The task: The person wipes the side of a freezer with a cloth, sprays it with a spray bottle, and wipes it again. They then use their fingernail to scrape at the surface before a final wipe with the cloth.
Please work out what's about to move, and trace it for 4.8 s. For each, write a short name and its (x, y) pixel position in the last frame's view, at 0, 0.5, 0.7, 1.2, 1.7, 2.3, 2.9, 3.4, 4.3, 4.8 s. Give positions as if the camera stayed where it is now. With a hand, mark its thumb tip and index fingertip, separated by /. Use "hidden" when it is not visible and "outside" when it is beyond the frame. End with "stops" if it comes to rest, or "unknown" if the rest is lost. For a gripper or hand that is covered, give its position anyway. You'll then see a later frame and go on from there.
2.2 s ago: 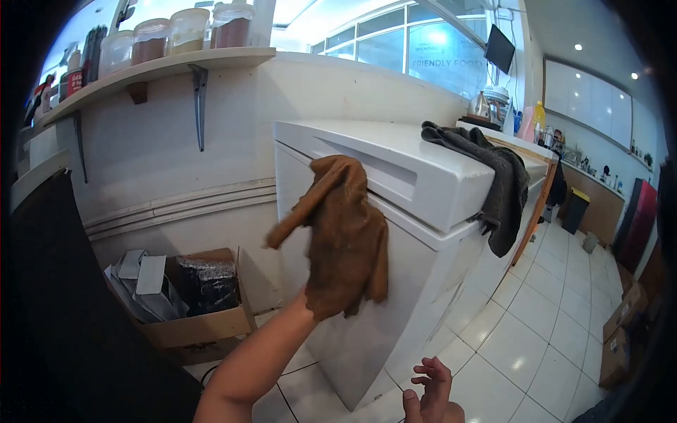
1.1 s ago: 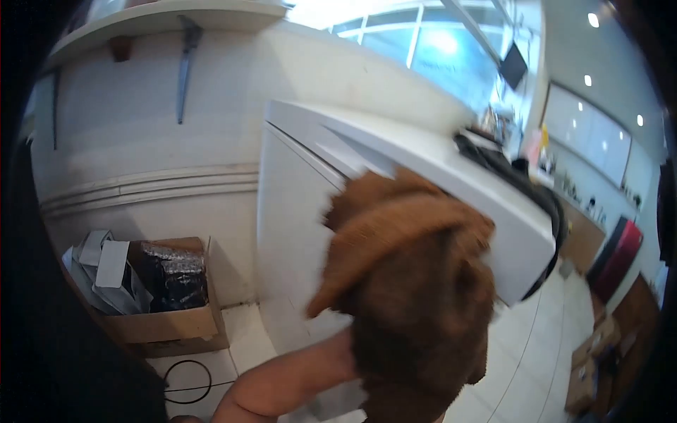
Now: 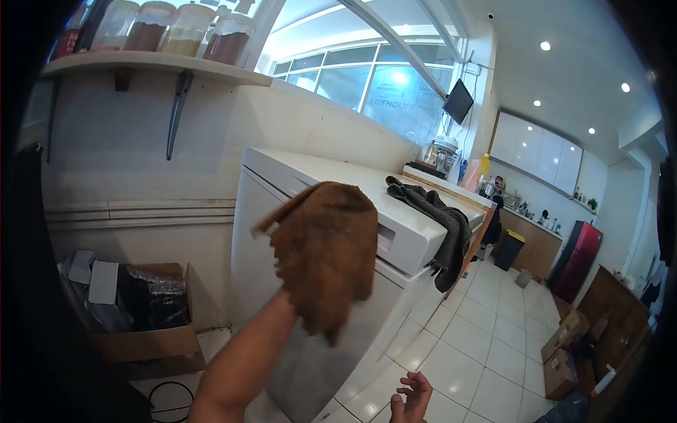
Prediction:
brown cloth: (326, 254) (317, 229) (321, 234) (380, 274) (332, 341) (260, 397) (266, 397) (241, 361) (231, 267) (277, 247)
left hand: (354, 245)/(349, 215) (354, 222)/(355, 194) (352, 247)/(362, 209) (402, 317)/(407, 279) (350, 352)/(365, 338) (272, 413)/(277, 404) (224, 405)/(222, 402) (238, 338)/(255, 340) (237, 248)/(238, 237) (272, 216)/(265, 208)
right hand: (393, 394)/(416, 373) (392, 391)/(415, 369) (392, 393)/(415, 370) (394, 392)/(414, 370) (388, 398)/(410, 372) (280, 410)/(281, 398) (280, 393)/(279, 376) (244, 399)/(238, 371) (293, 406)/(289, 387) outside/(283, 421)

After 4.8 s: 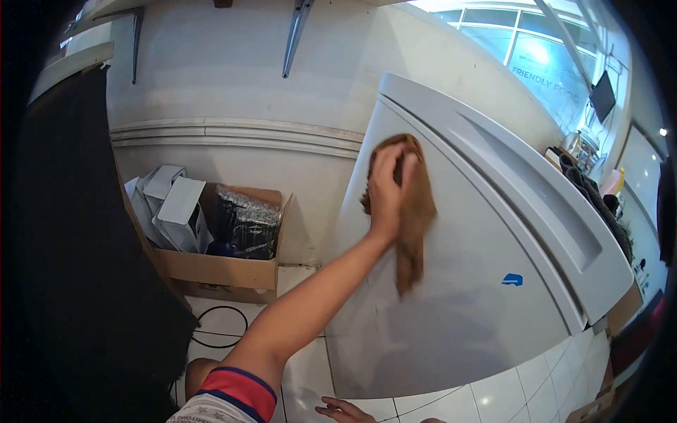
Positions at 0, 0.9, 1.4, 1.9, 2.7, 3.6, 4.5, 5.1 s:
brown cloth: (410, 203) (379, 201) (385, 246) (299, 333) (362, 277) (364, 279) (396, 360) (390, 378)
left hand: (414, 160)/(406, 148) (385, 174)/(386, 165) (375, 228)/(380, 208) (298, 319)/(305, 308) (368, 271)/(376, 256) (366, 252)/(379, 255) (409, 389)/(425, 378) (395, 390)/(409, 376)
right hand: outside/(324, 407) (343, 415)/(343, 394) outside/(351, 417) outside/(333, 421) outside/(336, 420) outside outside outside

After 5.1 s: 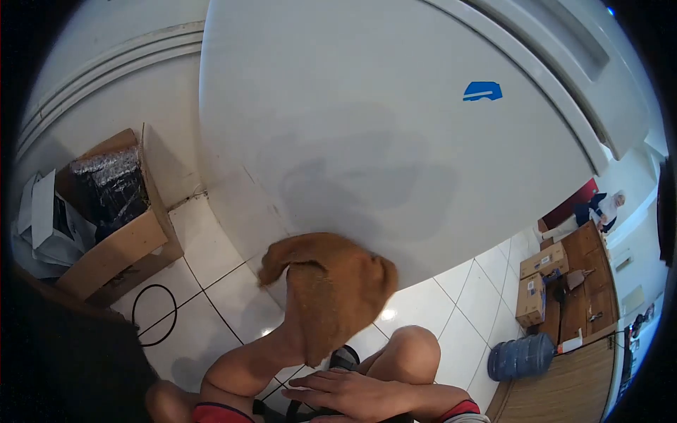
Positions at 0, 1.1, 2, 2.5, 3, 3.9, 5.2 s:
brown cloth: (334, 291) (347, 293) (349, 292) (318, 282) (324, 312) (300, 297) (302, 306)
left hand: (348, 302)/(355, 279) (374, 296)/(391, 254) (382, 295)/(397, 254) (330, 288)/(336, 257) (358, 302)/(355, 317) (316, 298)/(318, 291) (321, 296)/(323, 305)
right hand: outside/(289, 392) outside/(301, 393) (336, 418)/(306, 390) (335, 418)/(307, 387) (330, 407)/(306, 375) (323, 416)/(297, 383) (327, 412)/(303, 378)

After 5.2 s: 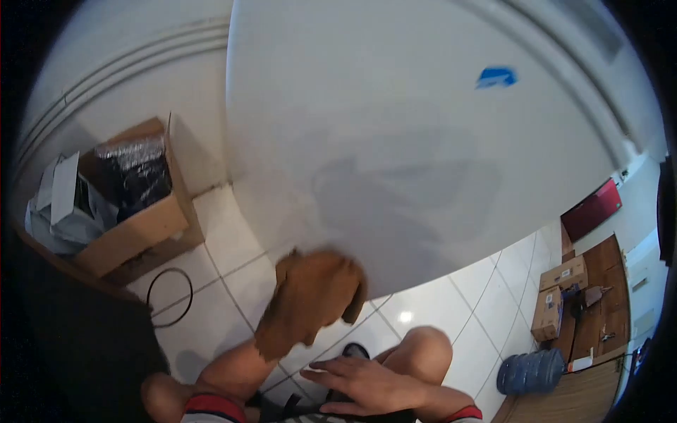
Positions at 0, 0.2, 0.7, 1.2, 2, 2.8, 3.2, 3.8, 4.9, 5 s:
brown cloth: (312, 296) (308, 286) (318, 290) (265, 201) (294, 220) (290, 29) (362, 255) hidden hidden hidden
left hand: (333, 288)/(333, 297) (332, 281)/(331, 284) (341, 294)/(344, 281) (270, 183)/(260, 170) (335, 219)/(318, 193) (321, 27)/(297, 7) (470, 299)/(433, 278) unknown
right hand: (324, 406)/(305, 369) (326, 403)/(308, 366) (319, 396)/(304, 359) (329, 400)/(312, 364) (413, 344)/(406, 345) (605, 117)/(591, 108) (533, 286)/(528, 290) (655, 265)/(646, 271) unknown

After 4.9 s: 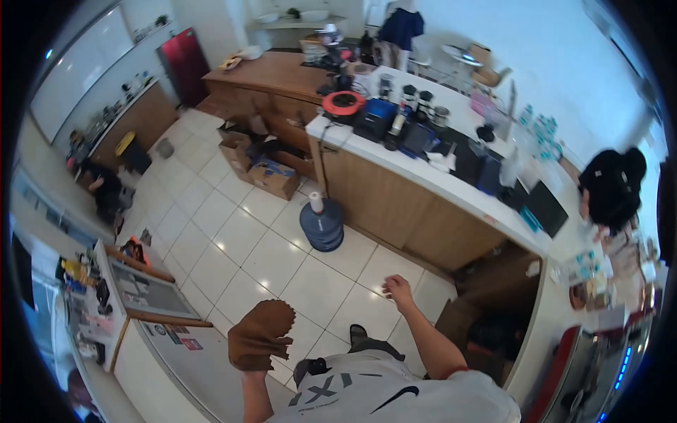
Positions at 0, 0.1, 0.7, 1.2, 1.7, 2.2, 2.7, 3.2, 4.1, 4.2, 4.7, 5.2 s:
brown cloth: (260, 334) (257, 319) (211, 233) (196, 222) (148, 251) (147, 135) (138, 115) (138, 95) (124, 103) (122, 104) (132, 91) (151, 80)
left hand: (241, 338)/(251, 327) (239, 312)/(250, 304) (203, 223)/(220, 219) (197, 228)/(197, 219) (137, 257)/(140, 248) (142, 135)/(147, 133) (138, 114)/(140, 114) (137, 95)/(138, 96) (120, 104)/(120, 106) (120, 104)/(119, 107) (131, 90)/(130, 93) (151, 77)/(151, 80)
right hand: (387, 280)/(385, 281) (398, 279)/(397, 280) (333, 235)/(332, 237) (191, 212)/(193, 215) (166, 186)/(167, 186) (244, 150)/(242, 151) (172, 95)/(172, 95) (196, 89)/(196, 91) (134, 90)/(134, 90) (131, 94)/(131, 93) (123, 114)/(124, 113) (113, 100)/(113, 99)

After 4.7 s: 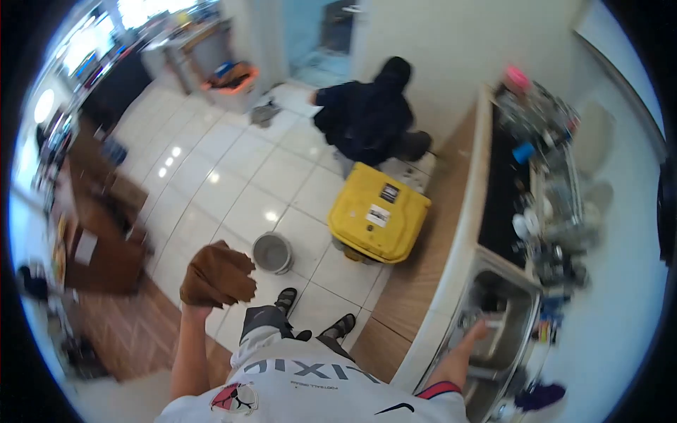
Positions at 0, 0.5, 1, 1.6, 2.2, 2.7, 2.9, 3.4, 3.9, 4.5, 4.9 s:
brown cloth: (218, 276) (129, 290) (106, 242) (76, 170) (90, 113) (89, 101) (91, 95) (107, 67) (132, 65) (147, 63) (157, 63)
clear spray bottle with white trigger: (481, 326) (485, 287) (225, 163) (109, 115) (138, 80) (113, 63) (115, 63) (126, 58) (140, 51) (142, 59) (143, 65)
left hand: (205, 269)/(216, 252) (116, 290)/(122, 279) (100, 233)/(106, 227) (79, 166)/(81, 165) (94, 108)/(94, 108) (94, 96)/(94, 96) (94, 93)/(95, 92) (108, 65)/(109, 65) (132, 63)/(134, 63) (159, 69)/(160, 68) (158, 61)/(159, 60)
right hand: (487, 310)/(493, 320) (498, 266)/(517, 276) (232, 129)/(247, 115) (107, 109)/(109, 106) (140, 74)/(143, 71) (113, 60)/(114, 59) (115, 61)/(117, 60) (127, 58)/(129, 57) (138, 51)/(139, 51) (146, 58)/(148, 57) (144, 66)/(145, 65)

